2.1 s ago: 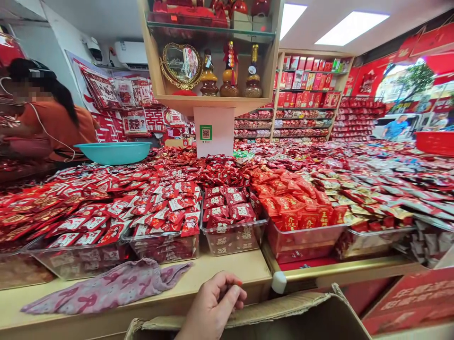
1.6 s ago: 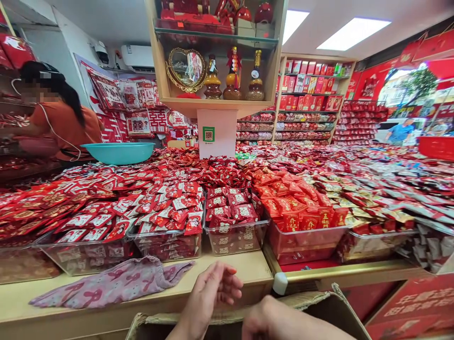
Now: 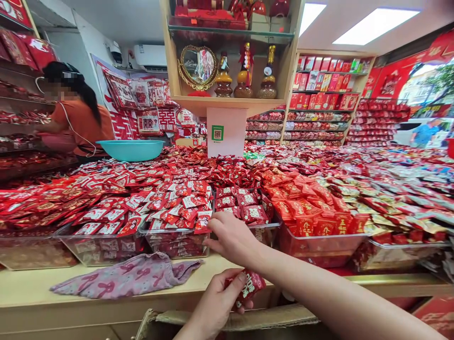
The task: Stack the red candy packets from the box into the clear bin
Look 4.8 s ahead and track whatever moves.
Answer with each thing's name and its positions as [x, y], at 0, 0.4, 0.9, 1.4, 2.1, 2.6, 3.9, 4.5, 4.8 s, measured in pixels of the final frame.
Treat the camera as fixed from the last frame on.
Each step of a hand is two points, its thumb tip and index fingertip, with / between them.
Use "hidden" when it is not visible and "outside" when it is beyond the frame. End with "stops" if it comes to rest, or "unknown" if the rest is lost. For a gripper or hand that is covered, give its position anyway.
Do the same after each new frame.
red candy packet with white characters: [249, 285] [248, 283] [250, 281] [248, 281] [194, 254] [189, 241] [245, 260] [249, 274] [250, 277]
left hand: [247, 271]/[254, 275] [247, 273]/[255, 277] [248, 273]/[255, 277] [247, 274]/[255, 276] [201, 250]/[197, 235] [191, 238]/[177, 219] [238, 247]/[241, 246] [250, 262]/[248, 266] [249, 264]/[247, 269]
right hand: [208, 241]/[211, 230] [205, 230]/[207, 230] [217, 226]/[218, 224] [214, 233]/[216, 231] [212, 229]/[215, 228] [210, 226]/[211, 228] [252, 241]/[255, 253] [249, 219]/[246, 221] [245, 215]/[245, 219]

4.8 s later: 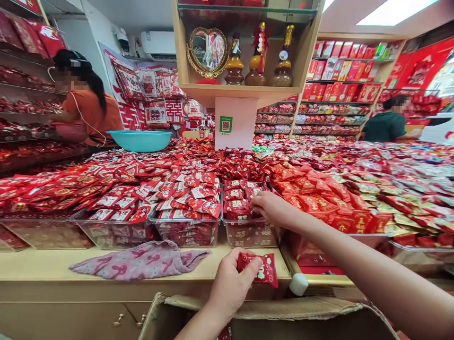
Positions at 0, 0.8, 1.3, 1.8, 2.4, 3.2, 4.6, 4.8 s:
red candy packet with white characters: [259, 269] [265, 278] [266, 276] [267, 276] [266, 276] [267, 278] [259, 262] [261, 263]
left hand: [259, 257]/[256, 261] [266, 268]/[262, 267] [268, 267]/[264, 267] [269, 267]/[265, 266] [270, 267]/[265, 268] [270, 270]/[265, 269] [250, 249]/[257, 245] [251, 250]/[257, 248]
right hand: [254, 207]/[254, 211] [275, 211]/[273, 215] [280, 207]/[274, 208] unknown

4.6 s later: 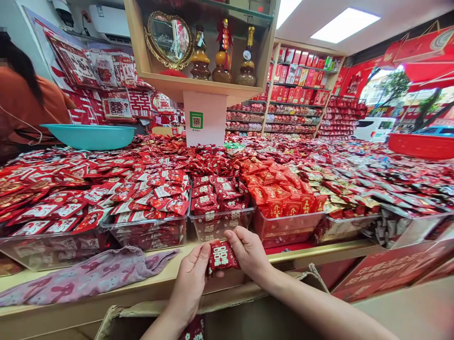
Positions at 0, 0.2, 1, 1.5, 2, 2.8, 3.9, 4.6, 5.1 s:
red candy packet with white characters: [221, 256] [223, 257] [221, 262] [227, 165] hidden hidden hidden hidden hidden
red candy packet with white characters: hidden hidden hidden hidden hidden hidden [229, 200] [219, 252] [222, 259]
left hand: [212, 245]/[221, 240] [213, 246]/[221, 243] [226, 258]/[210, 235] [215, 249]/[213, 241] [220, 256]/[222, 253] [226, 259]/[228, 261] [227, 259]/[228, 261] [224, 255]/[222, 244] [228, 259]/[230, 254]
right hand: [228, 233]/[239, 248] [226, 233]/[237, 247] [222, 256]/[222, 254] [230, 165]/[232, 165] unknown

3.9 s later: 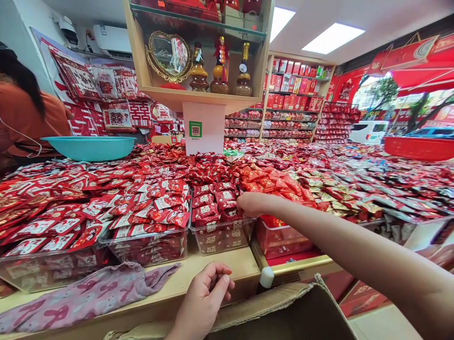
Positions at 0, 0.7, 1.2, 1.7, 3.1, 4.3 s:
red candy packet with white characters: [231, 210] [223, 266] [227, 273] [228, 275] [219, 258] [236, 205]
left hand: [231, 274]/[233, 276] [228, 270]/[226, 257] [233, 274]/[234, 268] [234, 276]/[235, 265] [211, 254]/[219, 248] [226, 265]/[227, 262]
right hand: [249, 214]/[245, 215] [233, 233]/[227, 236] [228, 221]/[232, 227] [215, 218]/[225, 222] [224, 252]/[226, 248] [244, 211]/[242, 209]

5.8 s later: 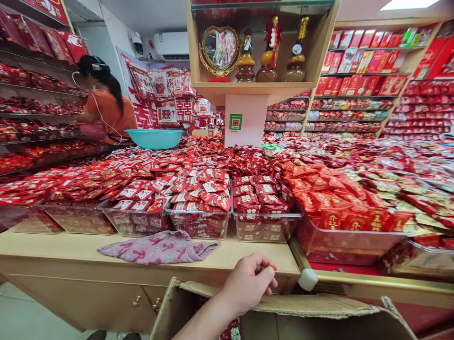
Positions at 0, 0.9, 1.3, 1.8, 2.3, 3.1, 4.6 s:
left hand: [275, 270]/[277, 273] [261, 245]/[269, 254] [268, 247]/[267, 237] [254, 233]/[258, 228] [258, 238]/[263, 237] [272, 250]/[256, 232] [247, 240]/[250, 255]

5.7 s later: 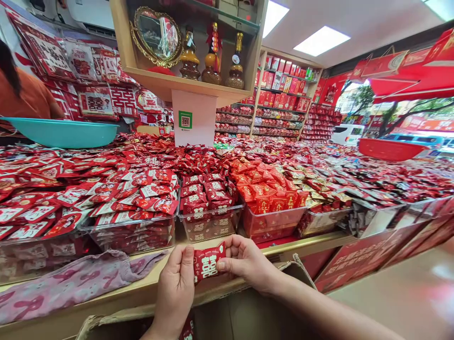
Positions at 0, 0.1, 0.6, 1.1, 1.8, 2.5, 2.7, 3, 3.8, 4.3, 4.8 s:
red candy packet with white characters: [209, 263] [210, 262] [243, 189] [233, 189] [233, 196] [233, 197] [234, 191] [228, 182] [245, 217] [231, 234] [220, 246]
left hand: [193, 249]/[195, 266] [195, 250]/[196, 267] [216, 211]/[220, 206] [217, 202]/[220, 203] [211, 201]/[217, 202] [212, 202]/[218, 202] [217, 202]/[221, 198] [233, 181]/[229, 177] [234, 212]/[235, 227] [216, 231]/[218, 244] [208, 241]/[210, 253]
right hand: [218, 265]/[221, 253] [219, 266]/[223, 253] [248, 184]/[246, 185] [235, 181]/[229, 180] [235, 185]/[232, 189] [237, 186]/[232, 189] [238, 180]/[233, 181] [239, 172]/[237, 175] [259, 202]/[256, 218] [251, 240]/[252, 228] [243, 259]/[237, 247]

